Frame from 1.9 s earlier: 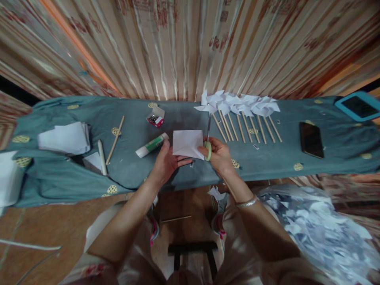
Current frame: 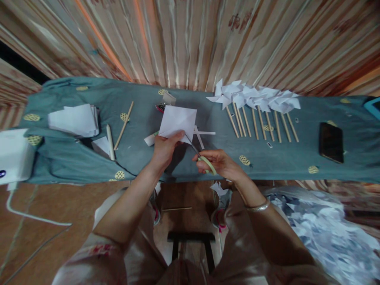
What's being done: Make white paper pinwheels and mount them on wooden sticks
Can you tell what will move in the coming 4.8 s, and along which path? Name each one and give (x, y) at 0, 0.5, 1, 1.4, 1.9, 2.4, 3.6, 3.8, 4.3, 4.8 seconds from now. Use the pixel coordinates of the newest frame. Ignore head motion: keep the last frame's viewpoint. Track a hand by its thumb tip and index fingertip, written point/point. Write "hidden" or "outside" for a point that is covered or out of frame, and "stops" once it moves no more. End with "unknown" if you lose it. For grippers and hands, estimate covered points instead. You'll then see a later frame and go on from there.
white paper square: (178, 124) (178, 124) (180, 125) (183, 127) (184, 128) (183, 128) (204, 152) (206, 150) (218, 138) (207, 132)
green-handled scissors: (200, 155) (200, 155) (200, 154) (200, 154) (200, 153) (199, 153) (225, 130) (231, 128) (246, 123) (235, 124)
left hand: (186, 132)/(181, 131) (185, 133)/(181, 132) (188, 135)/(184, 134) (189, 136)/(186, 136) (191, 138)/(187, 137) (190, 137)/(187, 135) (204, 154)/(201, 152) (205, 154)/(203, 154) (199, 148)/(198, 152) (209, 143)/(205, 146)
right hand: (194, 166)/(196, 166) (193, 167)/(195, 164) (193, 167)/(194, 162) (193, 165)/(194, 161) (193, 164)/(194, 160) (193, 165)/(194, 160) (211, 142)/(215, 136) (214, 136)/(220, 131) (230, 126)/(235, 124) (220, 125)/(226, 125)

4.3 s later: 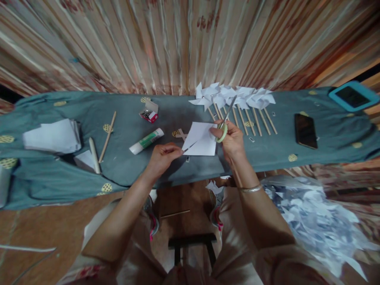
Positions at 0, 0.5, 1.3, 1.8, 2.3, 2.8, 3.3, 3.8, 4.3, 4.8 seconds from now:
white paper square: (201, 139) (189, 135) (155, 125) (158, 127) (158, 127) (158, 127) (159, 128) stops
green-handled scissors: (224, 123) (214, 125) (180, 157) (179, 155) stops
left hand: (183, 151)/(183, 156) (191, 146)/(190, 149) (151, 129)/(158, 126) (155, 130)/(161, 128) (155, 131)/(161, 128) (155, 132)/(159, 129) (156, 132)/(160, 129) (158, 133)/(163, 131) stops
right hand: (210, 127)/(215, 124) (200, 127)/(207, 126) (173, 164)/(177, 165) (172, 166)/(177, 166) (172, 167)/(176, 165) stops

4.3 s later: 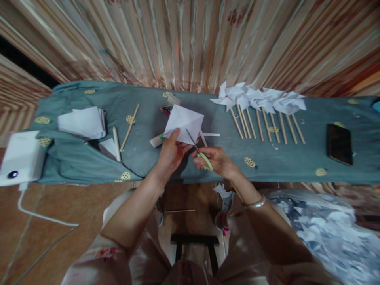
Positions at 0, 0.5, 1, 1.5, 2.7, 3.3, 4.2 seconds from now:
white paper square: (183, 124) (183, 124) (180, 122) (182, 126) (205, 137) (185, 126) (184, 126)
green-handled scissors: (198, 151) (198, 151) (200, 153) (218, 147) (230, 134) (216, 149) (204, 156)
left hand: (181, 129)/(185, 127) (180, 129)/(184, 128) (176, 127)/(182, 125) (178, 128)/(179, 123) (209, 138)/(207, 136) (184, 126)/(188, 122) (180, 128)/(185, 121)
right hand: (191, 163)/(193, 159) (190, 162)/(193, 160) (194, 164)/(195, 163) (217, 153)/(212, 153) (216, 139)/(221, 134) (208, 155)/(206, 154) (198, 168)/(200, 168)

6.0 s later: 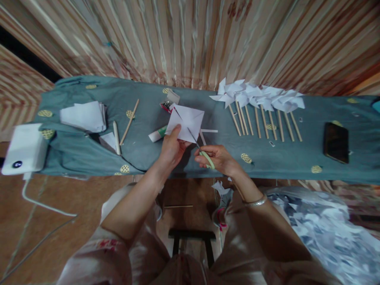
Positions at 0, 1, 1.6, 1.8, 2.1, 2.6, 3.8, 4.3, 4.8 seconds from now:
white paper square: (185, 123) (185, 125) (184, 130) (186, 134) (191, 139) (193, 143) stops
green-handled scissors: (200, 150) (201, 151) (220, 150) (210, 152) (218, 137) (220, 136) (224, 137) stops
white and green glue stick: (163, 131) (163, 131) (163, 131) (163, 131) (163, 131) (167, 129) (197, 143) (211, 134) (210, 132)
white glue stick cap: (154, 136) (154, 136) (154, 136) (154, 136) (154, 136) (153, 135) (178, 149) (169, 139) (168, 139)
left hand: (181, 125)/(185, 122) (181, 125)/(184, 120) (179, 129)/(177, 126) (182, 131)/(181, 130) (191, 142)/(186, 128) (180, 141)/(178, 130) (190, 151)/(189, 146) (173, 143)/(176, 133) (192, 158)/(197, 150)
right hand: (192, 160)/(196, 158) (193, 165)/(195, 160) (215, 156)/(219, 149) (209, 157)/(212, 155) (220, 145)/(223, 138) (223, 143)/(224, 142) (196, 142)/(196, 142) (209, 130)/(211, 134) (202, 133)/(207, 134)

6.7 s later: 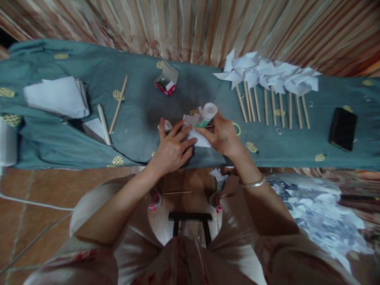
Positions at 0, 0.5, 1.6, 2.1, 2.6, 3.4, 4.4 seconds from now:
white and green glue stick: (205, 118) (205, 119) (205, 116) (206, 116) (233, 110) (206, 117) (200, 121)
white glue stick cap: (166, 126) (166, 126) (166, 126) (166, 126) (166, 126) (178, 128) (180, 130)
left hand: (193, 148)/(196, 142) (193, 148)/(197, 143) (193, 148)/(196, 143) (193, 147)/(196, 144) (189, 147)/(196, 137) (181, 135)/(180, 124) (183, 137)/(181, 126)
right hand: (195, 128)/(200, 117) (195, 130)/(198, 118) (194, 129)/(200, 119) (195, 128)/(202, 119) (226, 110)/(223, 114) (207, 117)/(206, 116) (195, 123)/(196, 121)

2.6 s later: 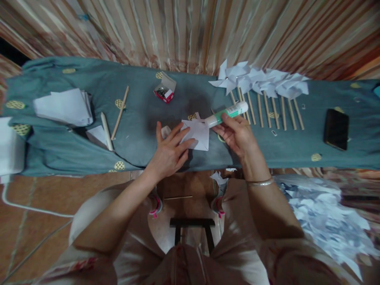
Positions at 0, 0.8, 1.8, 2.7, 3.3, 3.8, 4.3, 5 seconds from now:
white paper square: (195, 135) (195, 135) (195, 135) (194, 136) (195, 134) (195, 133) (197, 143) (196, 143)
white and green glue stick: (227, 114) (202, 122) (197, 125) (163, 124) stops
white glue stick cap: (166, 132) (177, 133) (178, 135) (150, 133) (147, 131) stops
left hand: (188, 150)/(195, 141) (180, 139)/(179, 128) (181, 141)/(179, 130) (159, 133)/(156, 122) (190, 150)/(194, 147) (193, 148)/(196, 147) (194, 160)/(197, 161) (195, 161)/(201, 157)
right hand: (221, 114)/(219, 118) (203, 121)/(202, 121) (192, 127)/(193, 126) (203, 137)/(199, 137) (203, 148)/(199, 141) (204, 154)/(199, 141) (203, 153)/(202, 155) (201, 149)/(201, 152)

